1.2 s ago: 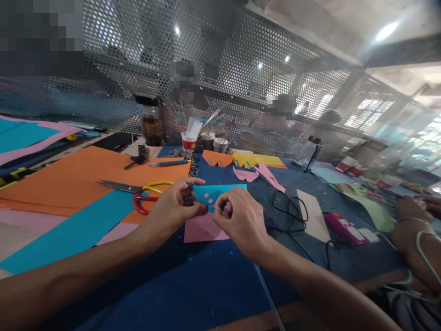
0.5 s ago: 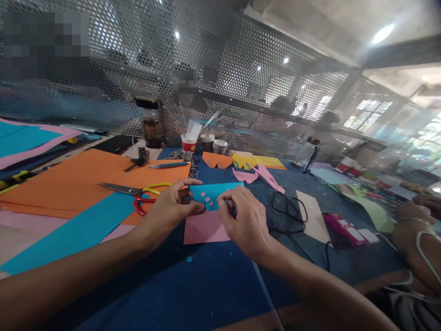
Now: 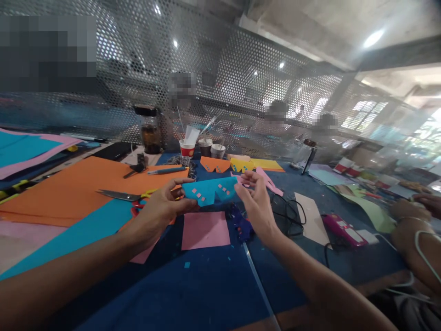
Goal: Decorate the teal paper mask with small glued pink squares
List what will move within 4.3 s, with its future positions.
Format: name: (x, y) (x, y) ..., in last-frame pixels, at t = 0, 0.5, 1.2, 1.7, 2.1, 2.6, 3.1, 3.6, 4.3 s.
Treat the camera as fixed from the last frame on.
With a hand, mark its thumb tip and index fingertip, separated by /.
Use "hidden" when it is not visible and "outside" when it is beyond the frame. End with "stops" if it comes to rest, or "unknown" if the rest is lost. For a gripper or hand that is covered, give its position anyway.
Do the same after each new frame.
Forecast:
left hand: (201, 200)/(195, 180) (204, 202)/(195, 187) (203, 193)/(204, 184) (203, 197)/(200, 203) (207, 202)/(203, 210) (208, 204)/(205, 211) (207, 202)/(203, 209) (206, 200)/(202, 205) (207, 206)/(207, 205)
right hand: (237, 185)/(243, 175) (216, 201)/(214, 198) (221, 199)/(220, 196) (214, 207)/(214, 205) (209, 216)/(209, 210) (211, 216)/(210, 213) (212, 209)/(209, 206) (210, 213)/(211, 210) (211, 214)/(213, 211)

